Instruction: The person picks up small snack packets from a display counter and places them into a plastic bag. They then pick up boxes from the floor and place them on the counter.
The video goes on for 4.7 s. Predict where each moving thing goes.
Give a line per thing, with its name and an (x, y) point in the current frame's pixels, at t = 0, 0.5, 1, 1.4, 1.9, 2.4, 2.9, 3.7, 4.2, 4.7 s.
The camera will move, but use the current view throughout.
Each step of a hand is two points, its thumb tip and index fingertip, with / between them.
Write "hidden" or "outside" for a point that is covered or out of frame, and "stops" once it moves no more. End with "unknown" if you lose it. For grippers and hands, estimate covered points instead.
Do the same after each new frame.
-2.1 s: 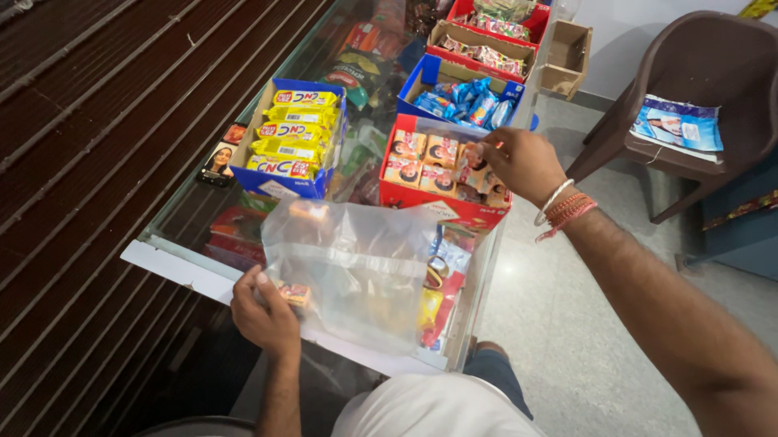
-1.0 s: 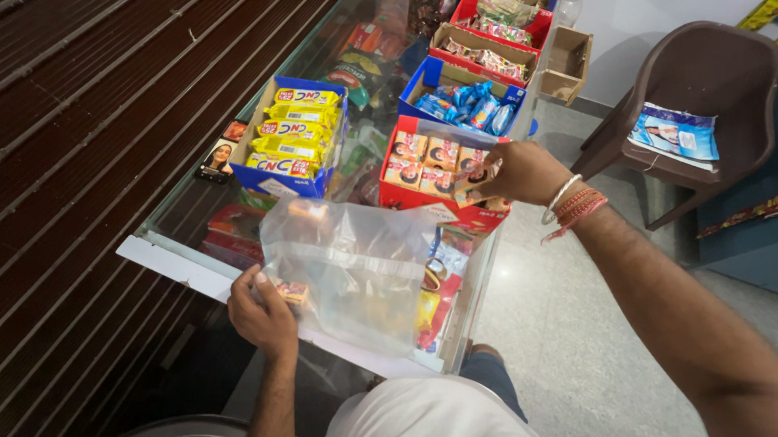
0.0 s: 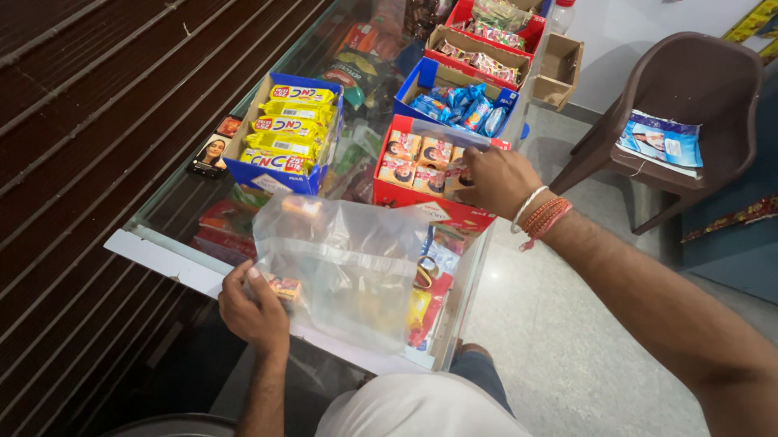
left hand: (256, 271)/(250, 265) (255, 272)/(249, 264) (408, 253)/(398, 225) (495, 239)/(466, 199) (485, 254)/(468, 198) (482, 244)/(473, 216) (476, 245)/(466, 204) (463, 215)/(465, 207) (454, 198)/(474, 158) (449, 212)/(466, 177)
right hand: (460, 196)/(475, 165) (456, 195)/(471, 166) (462, 187)/(466, 175) (462, 192)/(473, 169) (463, 190)/(468, 176) (463, 200)/(469, 171) (462, 199)/(467, 169) (464, 201)/(474, 172) (469, 213)/(478, 169) (477, 212)/(482, 176)

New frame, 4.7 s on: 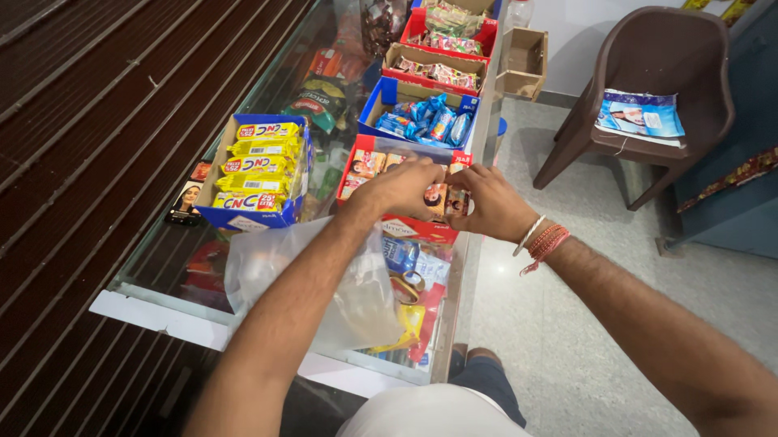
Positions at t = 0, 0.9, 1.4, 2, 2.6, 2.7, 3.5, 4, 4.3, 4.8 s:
small orange biscuit packet: (434, 198) (431, 201) (431, 202) (430, 205) (425, 203) (427, 204) (425, 204) (423, 202) (421, 209) (421, 209)
left hand: (425, 222)/(436, 185) (412, 213)/(428, 183) (408, 214)/(426, 185) (407, 209)/(418, 191) (409, 204)/(417, 184) (410, 209)/(417, 184) (406, 204)/(411, 191) (400, 198)/(413, 185) (390, 197)/(405, 187) (382, 194)/(395, 191)
right hand: (450, 219)/(450, 183) (453, 221)/(450, 197) (455, 221)/(447, 196) (456, 223)/(432, 205) (455, 219)/(433, 205) (455, 221)/(433, 201) (454, 222)/(431, 208) (447, 227)/(420, 203) (446, 225)/(435, 205) (450, 225)/(437, 205)

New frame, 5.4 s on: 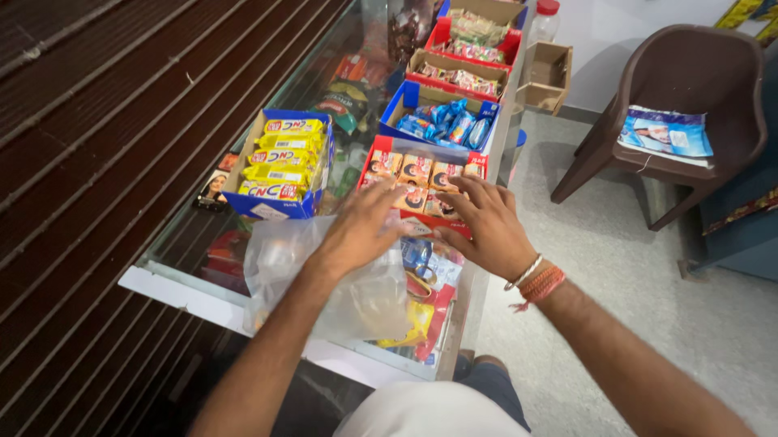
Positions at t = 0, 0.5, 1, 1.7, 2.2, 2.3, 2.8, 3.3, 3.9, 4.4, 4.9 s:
translucent plastic bag: (328, 282) (327, 267) (344, 294) (360, 300) (351, 302) (342, 301) (327, 299) stops
small orange biscuit packet: (261, 320) (261, 320) (261, 320) (326, 294) (323, 303) (334, 306) (461, 260) (418, 244) (422, 239) (454, 176) (461, 166)
small orange biscuit packet: (275, 252) (275, 252) (275, 252) (310, 281) (323, 289) (333, 293) (462, 271) (412, 250) (397, 248) (372, 239) (374, 226)
left hand: (407, 228)/(403, 186) (244, 261)/(236, 252) (272, 292)/(270, 280) (291, 295)/(296, 274) (274, 284)/(279, 260) (259, 284)/(261, 260) (334, 275)/(307, 236) (365, 251)/(358, 225) (396, 242)/(396, 220) (371, 236)/(361, 211) (375, 237)/(357, 206)
right hand: (439, 234)/(441, 196) (398, 292)/(397, 278) (320, 349)/(306, 292) (343, 296)/(339, 271) (333, 318)/(324, 289) (345, 324)/(335, 291) (477, 260)/(475, 231) (426, 236)/(443, 205) (444, 215)/(431, 209) (448, 179)/(463, 161) (456, 185)/(468, 152)

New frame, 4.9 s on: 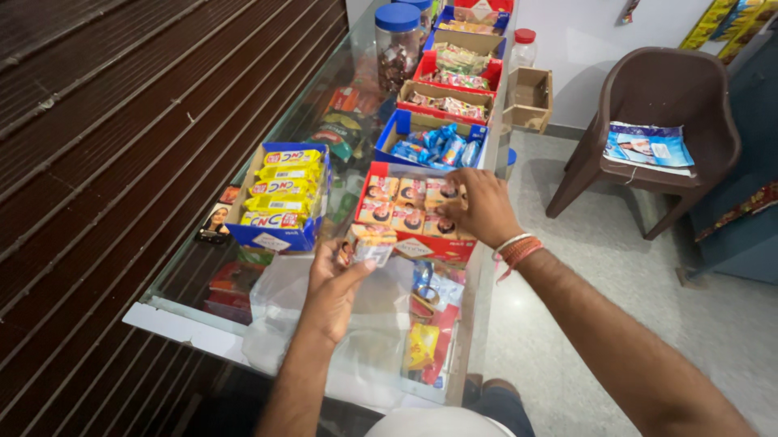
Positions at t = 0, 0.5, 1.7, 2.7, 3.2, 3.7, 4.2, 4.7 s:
small orange biscuit packet: (370, 245) (376, 212) (417, 188) (416, 185) (420, 184) (417, 181) stops
left hand: (371, 262)/(353, 235) (363, 220)/(358, 215) (427, 197)/(406, 173) (422, 199)/(397, 170) (413, 203)/(407, 172) (411, 199)/(402, 167) (408, 211)/(380, 175) (390, 185)/(371, 166)
right hand: (443, 210)/(451, 180) (439, 201)/(454, 168) (443, 216)/(449, 179) (446, 207)/(448, 174) (448, 205)/(449, 178) (449, 205)/(452, 172) (463, 214)/(478, 183) (438, 237)/(469, 190)

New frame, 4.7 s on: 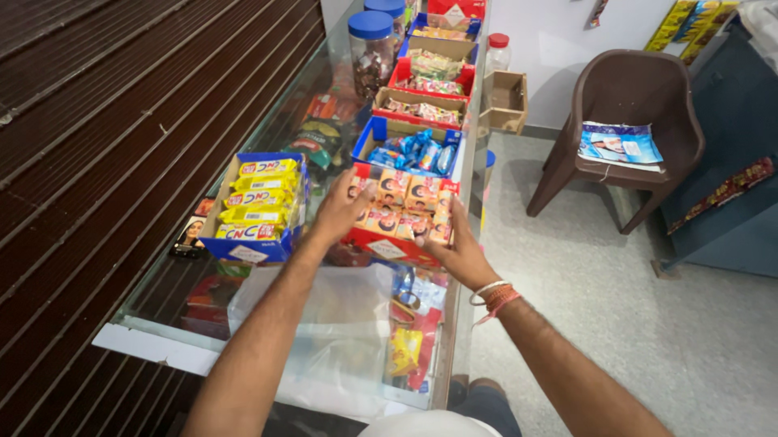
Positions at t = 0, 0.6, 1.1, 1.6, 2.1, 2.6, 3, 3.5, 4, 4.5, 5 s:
translucent plastic bag: (314, 337) (314, 337) (314, 337) (314, 337) (314, 337) (316, 335) (330, 294) (336, 247) (332, 229) (337, 205) (351, 196)
red cardboard box of biscuit packets: (401, 218) (394, 214) (392, 213) (394, 210) (394, 201) stops
left hand: (370, 189)/(350, 169) (360, 169)/(362, 168) (360, 168)/(365, 166) (355, 171)/(337, 154) (252, 289)/(237, 273) (227, 334)/(233, 337) (238, 291)/(249, 291) (228, 260)/(229, 261) (220, 243)/(212, 240) (232, 232)/(242, 218) (277, 236)/(283, 208)
right hand: (419, 241)/(449, 193) (421, 242)/(447, 199) (421, 241)/(441, 199) (423, 256)/(451, 222) (409, 313)/(413, 299) (372, 309)/(367, 283) (403, 286)/(397, 260) (432, 268)/(430, 253) (411, 292)/(407, 274) (446, 256)/(466, 229) (368, 261)/(379, 227)

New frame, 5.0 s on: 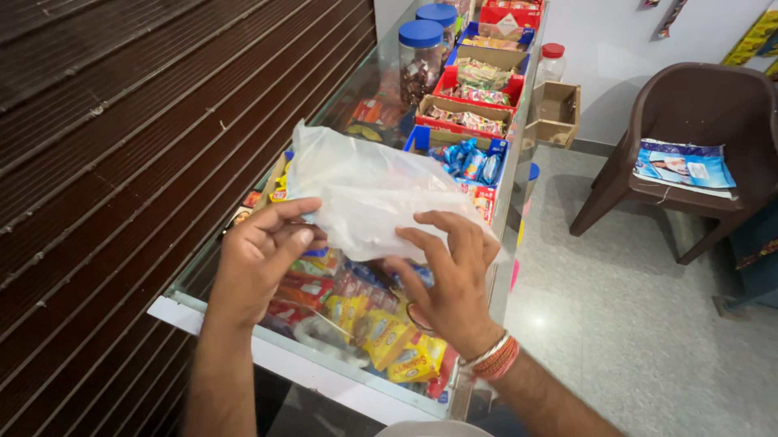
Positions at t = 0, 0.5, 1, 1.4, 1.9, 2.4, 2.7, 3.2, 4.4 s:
translucent plastic bag: (379, 200) (350, 213) (370, 231) (384, 252) (393, 290) (390, 328) (392, 321) (398, 330) (411, 218)
left hand: (308, 232)/(316, 207) (271, 214)/(266, 208) (336, 229)/(324, 219) (335, 239)/(327, 231) (348, 246)/(326, 215) (340, 211)/(340, 210) (337, 204)/(333, 200) (292, 176)/(296, 188) (337, 215)/(360, 214)
right hand: (390, 264)/(403, 232) (433, 222)/(431, 211) (389, 216)/(392, 179) (397, 209)/(401, 194) (433, 174)/(434, 162) (375, 252)/(381, 176) (385, 243)/(375, 182) (395, 253)/(393, 240) (465, 197)/(447, 201)

